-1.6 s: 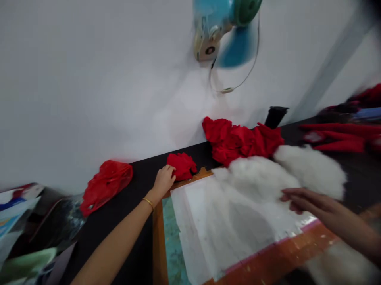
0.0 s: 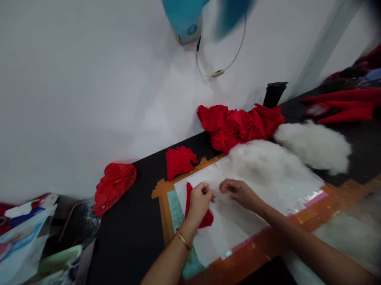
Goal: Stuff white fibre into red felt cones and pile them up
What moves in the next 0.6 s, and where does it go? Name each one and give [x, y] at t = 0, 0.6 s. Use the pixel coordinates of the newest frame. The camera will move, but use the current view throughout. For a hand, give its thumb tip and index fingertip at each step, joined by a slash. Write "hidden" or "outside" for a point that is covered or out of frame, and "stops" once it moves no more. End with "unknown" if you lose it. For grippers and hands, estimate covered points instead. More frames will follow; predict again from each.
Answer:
right hand: [226, 192]/[223, 193] [221, 193]/[218, 180]

